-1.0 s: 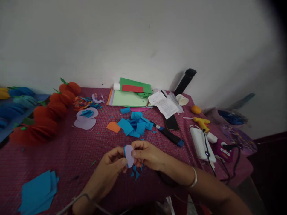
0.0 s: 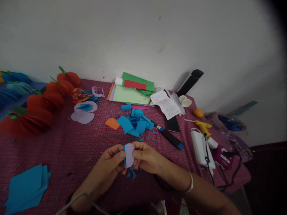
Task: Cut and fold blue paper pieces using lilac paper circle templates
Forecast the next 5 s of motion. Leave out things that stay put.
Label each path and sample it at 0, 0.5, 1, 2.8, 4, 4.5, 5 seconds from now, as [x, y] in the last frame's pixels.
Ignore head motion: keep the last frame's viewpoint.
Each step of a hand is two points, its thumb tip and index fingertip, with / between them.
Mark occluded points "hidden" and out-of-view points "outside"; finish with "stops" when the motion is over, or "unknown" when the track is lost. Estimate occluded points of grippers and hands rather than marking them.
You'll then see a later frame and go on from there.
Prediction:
lilac paper template: [130, 155] [129, 154] [139, 140] [129, 151] [124, 146] stops
blue half-round paper cutout: [125, 154] [123, 150] [126, 105] [111, 111] stops
folded blue paper rectangle: [125, 124] [125, 124] [125, 124] [109, 117] [120, 140] [135, 159] [136, 138]
left hand: [127, 152]/[126, 159] [127, 154]/[124, 160] [128, 108]/[124, 110] [110, 116]/[106, 115] [121, 144]/[120, 139] [130, 159]/[131, 164] [134, 135]/[134, 140]
right hand: [133, 153]/[130, 153] [131, 150]/[127, 151] [137, 139]/[137, 142] [133, 153]/[125, 147] [135, 136]/[131, 128] [148, 120]/[146, 117] [144, 139]/[138, 137]

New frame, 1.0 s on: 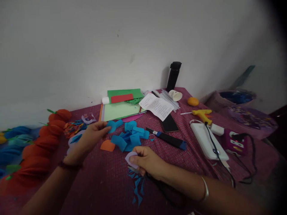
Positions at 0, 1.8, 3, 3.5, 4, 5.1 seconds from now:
lilac paper template: [131, 159] [127, 173] [121, 169] stops
blue half-round paper cutout: [111, 126] [103, 134] stops
folded blue paper rectangle: [119, 142] [96, 145] [115, 164] [134, 180] [128, 157] [108, 149]
small folded blue paper piece: hidden hidden hidden hidden [133, 149] [141, 157]
left hand: [113, 128]/[111, 131] [97, 144]/[93, 144] [116, 169]/[114, 162] [128, 183]/[129, 189] [124, 156]/[125, 161] [112, 148]/[109, 149]
right hand: [127, 159]/[132, 161] [131, 174]/[121, 169] [126, 155]/[120, 149] [141, 131]/[137, 128] [137, 155]/[131, 155] [143, 150]/[142, 148]

